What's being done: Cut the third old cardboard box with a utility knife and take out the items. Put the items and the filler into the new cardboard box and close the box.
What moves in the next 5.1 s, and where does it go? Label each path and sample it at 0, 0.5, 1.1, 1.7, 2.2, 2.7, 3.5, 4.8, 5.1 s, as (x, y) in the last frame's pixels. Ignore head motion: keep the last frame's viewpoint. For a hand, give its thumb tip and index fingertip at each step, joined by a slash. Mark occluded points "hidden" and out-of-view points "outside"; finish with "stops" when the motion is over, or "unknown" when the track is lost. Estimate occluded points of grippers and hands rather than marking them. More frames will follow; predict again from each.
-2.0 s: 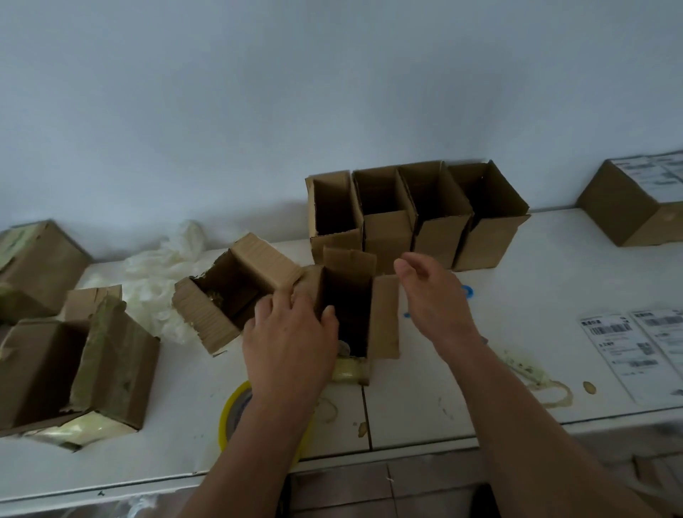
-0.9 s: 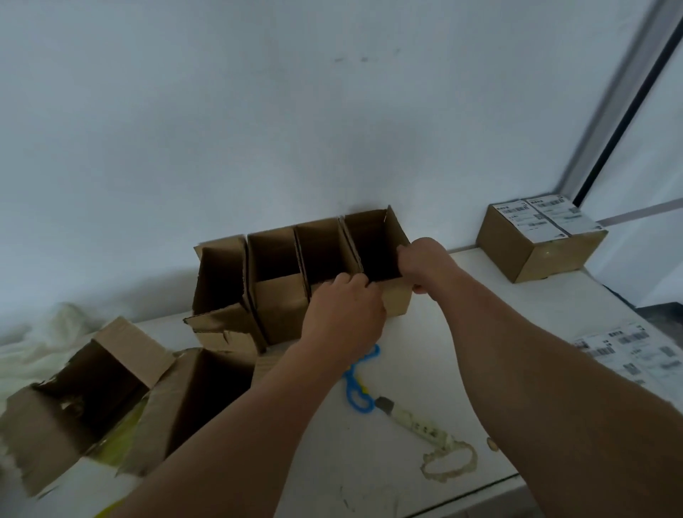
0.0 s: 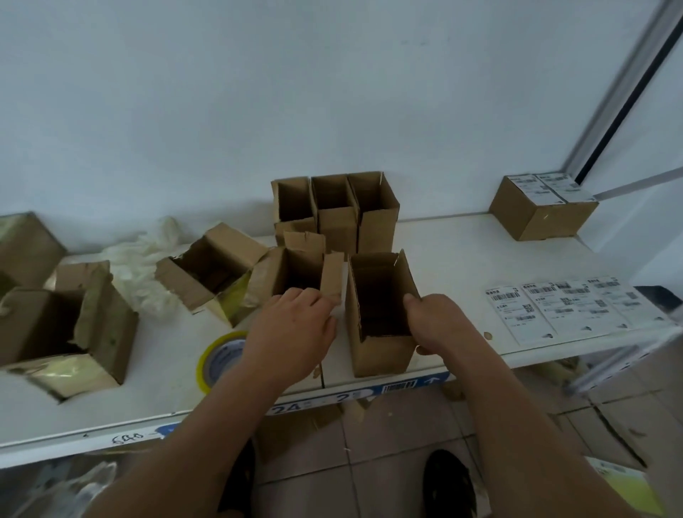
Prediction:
new plain cardboard box: (380, 313) (375, 311) (386, 329) (386, 329) (386, 329) (386, 329) (386, 329) (386, 329) (397, 333)
old cardboard box with yellow tape: (296, 276) (296, 276) (294, 287) (294, 287) (298, 289) (295, 292) (311, 301) (301, 264) (301, 264)
blue tape measure: hidden hidden hidden hidden hidden (289, 297) (293, 259) (391, 293) (392, 307)
left hand: (335, 311)/(331, 311) (297, 295)/(293, 276) (284, 304)/(277, 275) (286, 303)/(279, 275) (290, 304)/(281, 276) (285, 304)/(273, 277) (285, 307)/(287, 305) (376, 283)/(368, 300) (362, 308)/(365, 324)
right hand: (409, 293)/(408, 314) (370, 253)/(386, 248) (284, 289)/(291, 294) (290, 299)/(288, 301) (300, 302)/(301, 305) (283, 289)/(278, 279) (300, 250)/(300, 239) (393, 274)/(394, 264) (390, 282)/(393, 281)

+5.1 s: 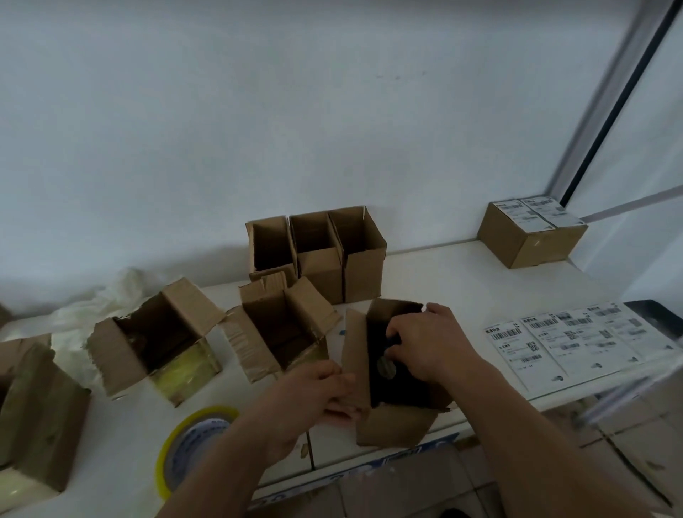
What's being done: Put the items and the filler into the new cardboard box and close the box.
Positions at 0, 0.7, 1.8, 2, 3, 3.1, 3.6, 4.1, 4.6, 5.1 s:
new plain cardboard box: (394, 385) (388, 379) (387, 369) stops
old cardboard box with yellow tape: (282, 327) (282, 327) (275, 334) (265, 330) (163, 331) (113, 339) outside outside outside outside
left hand: (353, 375)/(358, 392) (346, 379)/(346, 396) (247, 348)/(243, 349) (227, 346)/(225, 342) outside outside outside outside outside outside
right hand: (383, 336)/(386, 333) (387, 329)/(381, 332) (302, 326)/(309, 326) (290, 311)/(293, 321) (198, 305)/(221, 321) (148, 316)/(171, 334) outside outside outside outside

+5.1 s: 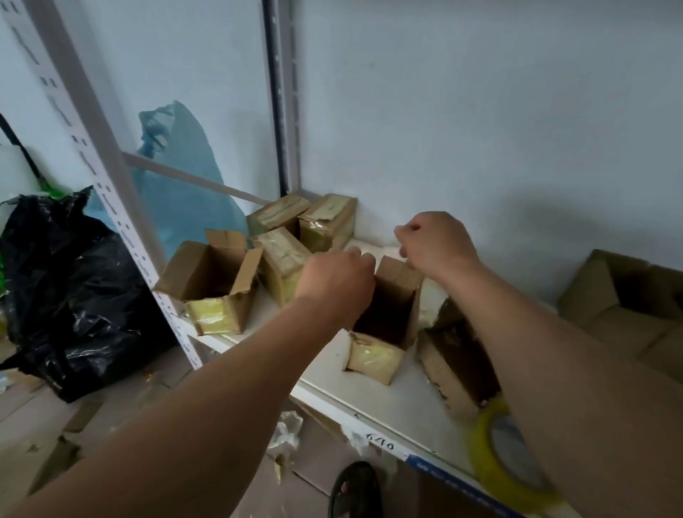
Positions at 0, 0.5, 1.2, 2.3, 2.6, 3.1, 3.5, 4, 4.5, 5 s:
small wad of white filler: hidden hidden (467, 258) outside outside outside outside outside outside outside
left hand: (366, 267)/(363, 265) (432, 233)/(425, 237) (458, 237)/(445, 241) outside outside outside outside outside outside/(680, 469) (581, 338)/(563, 333)
right hand: (402, 228)/(402, 249) (442, 262)/(445, 247) (463, 251)/(470, 252) outside outside outside outside outside outside (607, 314)/(603, 331)

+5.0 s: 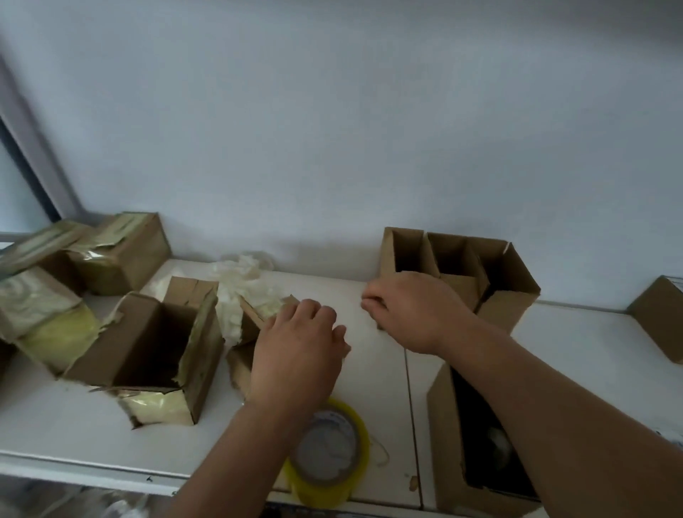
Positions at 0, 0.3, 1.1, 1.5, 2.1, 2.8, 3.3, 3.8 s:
large piece of white filler: (243, 294) (243, 294) hidden hidden (288, 263) (330, 305) (327, 313) (339, 327)
left hand: (343, 323)/(335, 320) (299, 294)/(296, 291) (228, 247)/(237, 251) (226, 245)/(237, 251) (227, 245)/(238, 250) (256, 242)/(264, 245) (262, 246)/(273, 249) (272, 247)/(284, 252)
right hand: (361, 294)/(367, 308) (292, 270)/(298, 278) (261, 295)/(265, 282) (262, 282)/(265, 281) (295, 237)/(298, 247) (328, 300)/(317, 283) (315, 328)/(314, 291) (333, 333)/(340, 329)

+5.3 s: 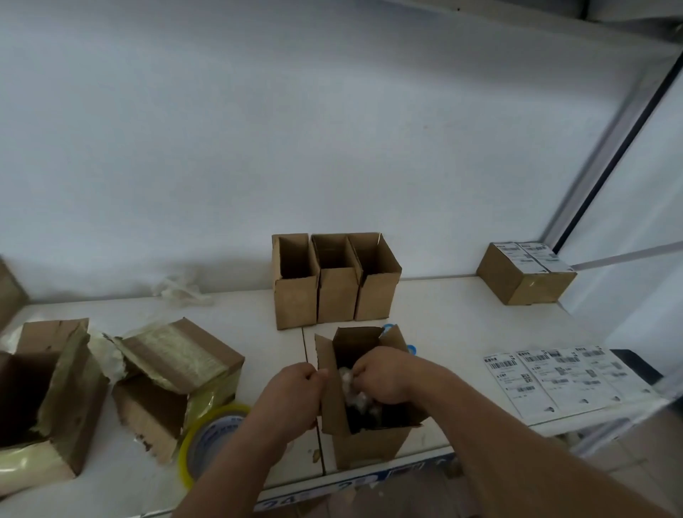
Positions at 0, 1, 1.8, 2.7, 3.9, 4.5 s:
new plain cardboard box: (368, 406) (371, 405) (361, 404) (354, 405) (360, 395) (354, 398)
large piece of white filler: (356, 391) (366, 390) (350, 401) (347, 392) (353, 377) hidden
left hand: (325, 364)/(328, 389) (309, 366)/(318, 391) (310, 373)/(310, 381) (303, 371)/(309, 376) (334, 312)/(348, 321) (331, 332)/(322, 332)
right hand: (359, 389)/(354, 395) (353, 384)/(348, 381) (344, 393)/(334, 387) (341, 361)/(328, 344) (362, 413)/(367, 341) (365, 384)/(366, 356)

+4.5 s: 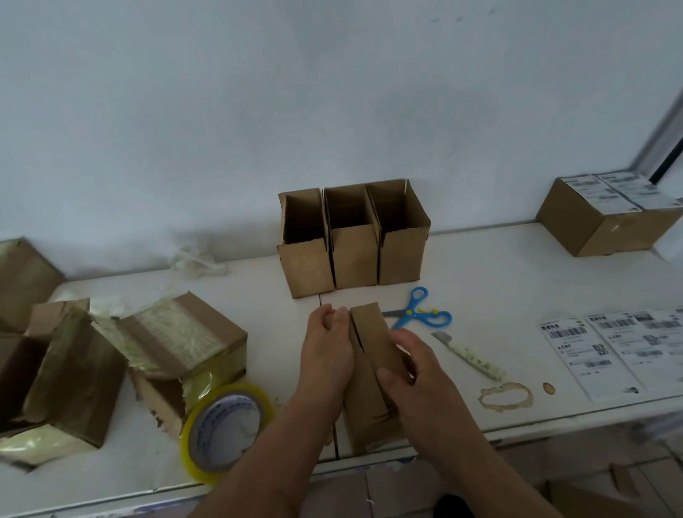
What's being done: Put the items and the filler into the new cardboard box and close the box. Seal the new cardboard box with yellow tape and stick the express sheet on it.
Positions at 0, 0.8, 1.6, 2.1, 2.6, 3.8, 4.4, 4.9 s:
new plain cardboard box: (371, 376) (366, 367) (369, 370) (360, 387) stops
yellow tape roll: (226, 431) (226, 431) (235, 421) (317, 343) (397, 339) (407, 399) (383, 373) (384, 371)
left hand: (339, 304)/(333, 302) (342, 303)/(329, 300) (259, 454)/(240, 453) (335, 408)/(312, 386) (401, 319)/(393, 273) (344, 274)/(346, 283) (332, 274)/(338, 282) (330, 288)/(340, 293)
right hand: (380, 364)/(383, 331) (355, 366)/(391, 324) (378, 345)/(404, 312) (348, 382)/(334, 356) (414, 385)/(392, 354) (371, 360)/(381, 365) (353, 313)/(360, 347) (357, 306)/(360, 337)

